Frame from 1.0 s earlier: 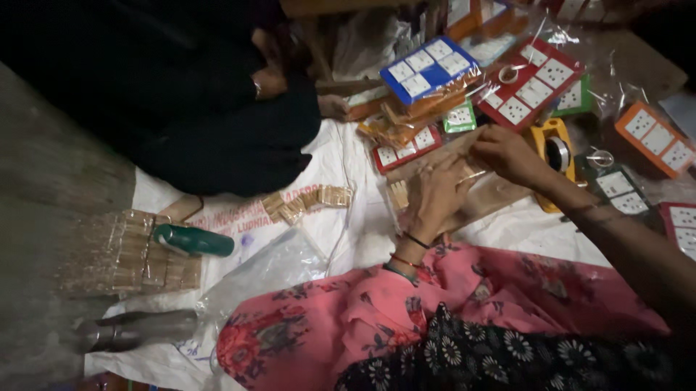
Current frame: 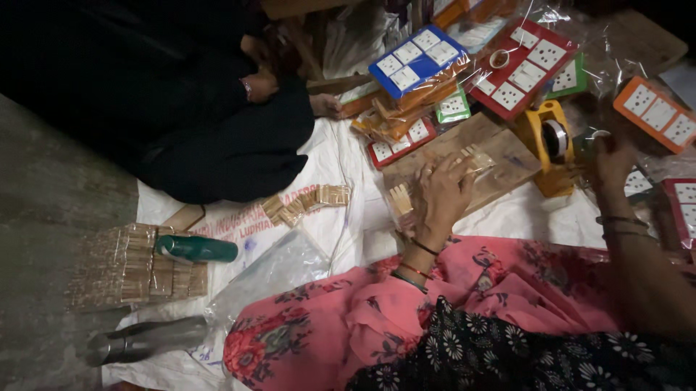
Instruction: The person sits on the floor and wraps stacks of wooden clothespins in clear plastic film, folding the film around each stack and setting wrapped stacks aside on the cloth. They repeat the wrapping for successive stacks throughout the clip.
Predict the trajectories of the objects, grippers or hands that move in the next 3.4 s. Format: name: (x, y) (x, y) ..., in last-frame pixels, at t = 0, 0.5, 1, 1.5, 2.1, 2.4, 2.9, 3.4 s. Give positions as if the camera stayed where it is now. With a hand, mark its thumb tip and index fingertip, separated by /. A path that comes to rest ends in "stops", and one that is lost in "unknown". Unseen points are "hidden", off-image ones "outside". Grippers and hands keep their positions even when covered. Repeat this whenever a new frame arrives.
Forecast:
wooden clothespins in clear plastic film: (442, 179) (449, 190) (444, 183) (448, 194) (450, 201) (448, 201) (448, 190) (440, 191)
left hand: (473, 173)/(473, 158) (482, 188)/(479, 171) (473, 180)/(471, 162) (478, 193)/(479, 174) (477, 195)/(459, 149) (481, 197)/(478, 159) (482, 189)/(474, 164) (479, 201)/(465, 149)
right hand: (592, 127)/(596, 118) (565, 135)/(564, 136) (574, 168)/(565, 167) (564, 146)/(568, 145) (485, 167)/(493, 159) (486, 173)/(495, 164) (489, 186)/(514, 174) (485, 211)/(494, 203)

